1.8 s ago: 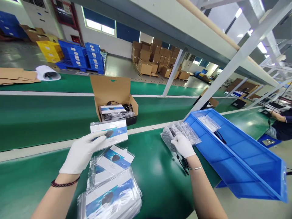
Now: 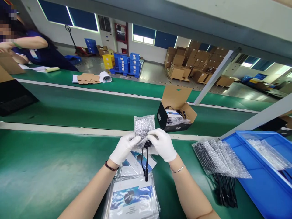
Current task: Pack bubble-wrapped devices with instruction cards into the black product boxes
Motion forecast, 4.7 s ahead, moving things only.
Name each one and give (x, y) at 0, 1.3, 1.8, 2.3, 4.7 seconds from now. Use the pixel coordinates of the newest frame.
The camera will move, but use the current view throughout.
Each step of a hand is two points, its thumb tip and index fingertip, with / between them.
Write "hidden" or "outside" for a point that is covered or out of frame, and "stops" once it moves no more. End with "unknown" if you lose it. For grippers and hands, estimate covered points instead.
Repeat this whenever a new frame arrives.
bagged blue and white instruction card: (142, 144) (150, 138) (148, 139) (136, 144) (129, 107)
bubble-wrapped device with black cables: (144, 128) (138, 164) (138, 158) (136, 154) (156, 126)
black product box with open lid: (11, 92) (11, 92) (11, 92) (11, 92) (90, 108)
left hand: (141, 137)/(143, 139) (144, 149)/(152, 150) (141, 146)/(145, 147) (137, 136)/(139, 140) (85, 121)/(86, 119)
right hand: (148, 135)/(146, 136) (158, 130)/(153, 136) (159, 130)/(156, 133) (139, 145)/(141, 135) (151, 131)/(149, 130)

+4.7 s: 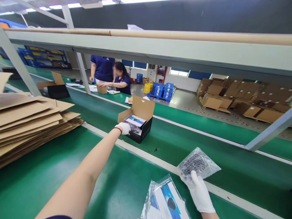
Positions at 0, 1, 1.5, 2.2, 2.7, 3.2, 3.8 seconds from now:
bubble-wrapped device with black cables: (198, 165) (140, 119) (171, 135) (277, 192) stops
bagged blue and white instruction card: (171, 201) (171, 201) (171, 201) (169, 207) (171, 195) (178, 190) (187, 187)
bubble-wrapped device with black cables: hidden hidden hidden outside outside outside (252, 214)
black product box with open lid: (136, 125) (147, 128) (154, 130) (170, 139) outside stops
right hand: (191, 170)/(185, 165) (147, 127)/(149, 124) unknown

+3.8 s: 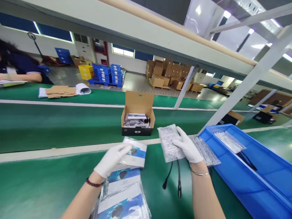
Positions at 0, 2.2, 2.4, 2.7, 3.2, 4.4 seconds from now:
bagged blue and white instruction card: (133, 152) (117, 150) (115, 149) (111, 146) (112, 138) (121, 139)
bubble-wrapped device with black cables: (171, 143) (125, 163) (122, 156) (130, 145) (144, 132) (140, 139)
left hand: (132, 147)/(134, 148) (124, 147)/(124, 152) unknown
right hand: (171, 139)/(174, 127) (127, 152)/(127, 140) (122, 173)/(123, 143) (126, 152)/(128, 143) (136, 139)/(137, 134) (137, 141)/(133, 136)

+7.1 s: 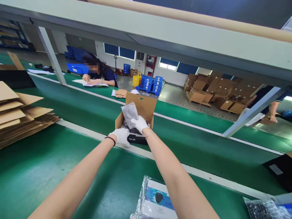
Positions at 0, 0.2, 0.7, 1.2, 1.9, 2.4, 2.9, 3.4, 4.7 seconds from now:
bubble-wrapped device with black cables: (130, 115) (138, 126) (143, 132) (147, 132) (161, 138) (170, 138) stops
bagged blue and white instruction card: (159, 198) (159, 198) (159, 198) (159, 198) (159, 198) (162, 192) (171, 182) (182, 170) (178, 195)
bubble-wrapped device with black cables: hidden hidden hidden hidden outside outside outside (216, 183) (169, 160)
black product box with open lid: (136, 127) (140, 127) (146, 131) (152, 131) (163, 135) (173, 135) stops
left hand: (129, 146)/(128, 137) (130, 150)/(132, 140) (142, 145)/(144, 140) (150, 147)/(153, 141) (158, 148)/(162, 142) (153, 184)/(153, 177) unknown
right hand: (133, 120)/(135, 119) (145, 129)/(144, 125) (145, 139)/(146, 137) (154, 141)/(155, 135) (174, 149)/(173, 142) (169, 191)/(171, 188) (226, 188)/(226, 189) (228, 188)/(229, 192) (174, 171)/(182, 175)

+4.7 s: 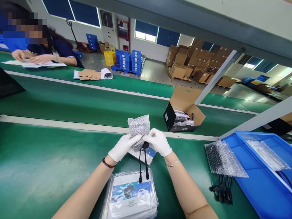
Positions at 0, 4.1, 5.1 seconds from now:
bagged blue and white instruction card: (144, 153) (137, 129) (110, 99)
bubble-wrapped device with black cables: (139, 131) (155, 128) (143, 95)
black product box with open lid: (8, 84) (8, 84) (76, 103)
left hand: (143, 135)/(144, 135) (82, 113)/(79, 112) (109, 117)/(105, 114)
right hand: (144, 138)/(150, 139) (149, 134)/(147, 130) (130, 104)/(129, 102)

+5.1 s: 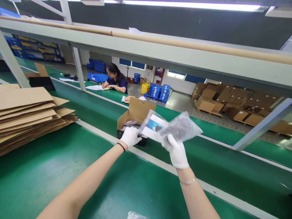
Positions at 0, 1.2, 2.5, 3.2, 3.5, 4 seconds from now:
bagged blue and white instruction card: (154, 127) (150, 125) hidden (191, 145) stops
bubble-wrapped device with black cables: (182, 129) (146, 135) (190, 152) stops
bagged blue and white instruction card: hidden outside outside outside outside (172, 168)
black product box with open lid: (135, 126) (150, 133) (171, 140) (193, 148) stops
left hand: (140, 138)/(138, 135) (138, 140)/(144, 141) (160, 150)/(162, 149) (150, 161)/(152, 156) (164, 186)/(166, 179) (172, 180)/(171, 177)
right hand: (168, 134)/(165, 131) (149, 145)/(150, 141) unknown

